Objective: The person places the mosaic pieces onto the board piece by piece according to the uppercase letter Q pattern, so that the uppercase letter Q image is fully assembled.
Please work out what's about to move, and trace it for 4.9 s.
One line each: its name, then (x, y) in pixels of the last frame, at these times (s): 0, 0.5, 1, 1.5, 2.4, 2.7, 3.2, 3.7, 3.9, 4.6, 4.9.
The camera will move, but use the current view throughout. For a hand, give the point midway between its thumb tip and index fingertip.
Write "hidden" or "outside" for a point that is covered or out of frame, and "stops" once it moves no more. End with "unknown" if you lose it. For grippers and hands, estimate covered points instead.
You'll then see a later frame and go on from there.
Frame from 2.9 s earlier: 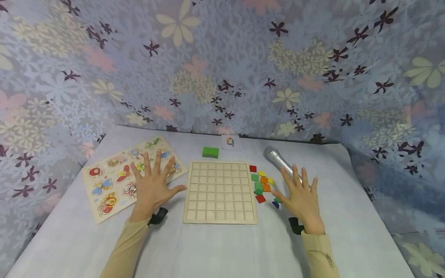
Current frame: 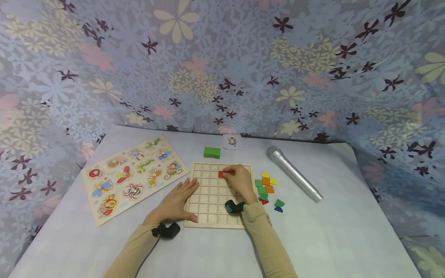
yellow quarter-circle tile: (265, 175) (265, 175) (265, 175) (260, 175) (260, 174) (244, 172) (216, 175) stops
right hand: (229, 172) (230, 174) (269, 167) (268, 171) (262, 173) (250, 169) (223, 171) (219, 172) (225, 170) (276, 175) (275, 176)

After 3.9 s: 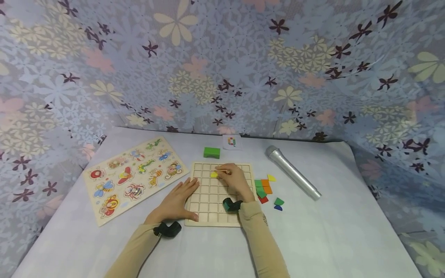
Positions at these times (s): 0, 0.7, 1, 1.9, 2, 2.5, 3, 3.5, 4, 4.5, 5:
yellow quarter-circle tile: (271, 178) (272, 177) (273, 177) (238, 172) (235, 174) (230, 174) stops
orange square tile: (265, 182) (265, 182) (265, 182) (265, 182) (265, 182) (265, 182) (265, 182) (267, 180) (252, 168) (218, 178) (213, 182)
right hand: (225, 169) (275, 174) (275, 175) (246, 169) (241, 171) (234, 175) (268, 175) (269, 178) (257, 168) (225, 176) (219, 180)

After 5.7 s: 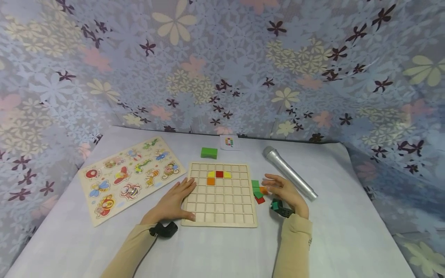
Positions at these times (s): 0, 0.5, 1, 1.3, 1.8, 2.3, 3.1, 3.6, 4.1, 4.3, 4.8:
orange square tile: (264, 190) (263, 187) (266, 179) (249, 176) (218, 181) (210, 192) stops
light green square tile: (255, 183) (255, 183) (255, 183) (255, 183) (255, 183) (255, 183) (255, 183) (255, 183) (256, 178) (258, 174) (246, 171)
right hand: (268, 179) (270, 184) (266, 178) (256, 172) (226, 178) (216, 187) (239, 175) (264, 177) (262, 178) (264, 175) (254, 172)

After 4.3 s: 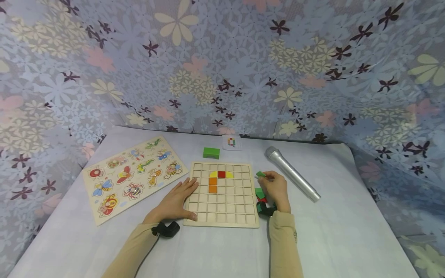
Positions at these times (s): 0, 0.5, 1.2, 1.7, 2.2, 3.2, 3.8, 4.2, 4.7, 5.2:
light green square tile: (260, 175) (248, 171) (233, 178) (229, 181) stops
light green square tile: (259, 191) (259, 191) (259, 191) (259, 191) (259, 191) (260, 187) (260, 187) (254, 181) (234, 189) (230, 189)
dark green quarter-circle tile: (261, 195) (261, 195) (261, 195) (261, 195) (261, 195) (266, 190) (269, 189) stops
right hand: (266, 175) (256, 173) (241, 176) (236, 180) (260, 176) (264, 185) (265, 185) (262, 179) (241, 185) (235, 188)

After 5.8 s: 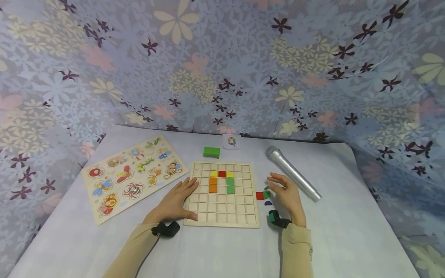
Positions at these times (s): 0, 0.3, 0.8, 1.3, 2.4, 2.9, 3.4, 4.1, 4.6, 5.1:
dark green quarter-circle tile: (268, 187) (268, 187) (259, 187) (245, 188) (213, 197) stops
right hand: (273, 179) (277, 183) (266, 184) (252, 186) (220, 195) (225, 191) (273, 186) (267, 192) (268, 194) (262, 188)

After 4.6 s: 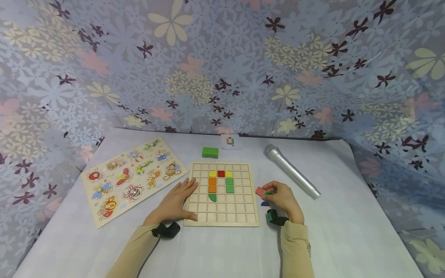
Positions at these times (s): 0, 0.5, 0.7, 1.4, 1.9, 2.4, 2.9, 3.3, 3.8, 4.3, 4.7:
dark green quarter-circle tile: (268, 193) (257, 192) (245, 194) (230, 198) stops
right hand: (267, 192) (261, 186) (249, 189) (233, 193) (233, 194) (234, 194) (238, 191) (269, 182) (263, 186) (265, 183) (264, 181)

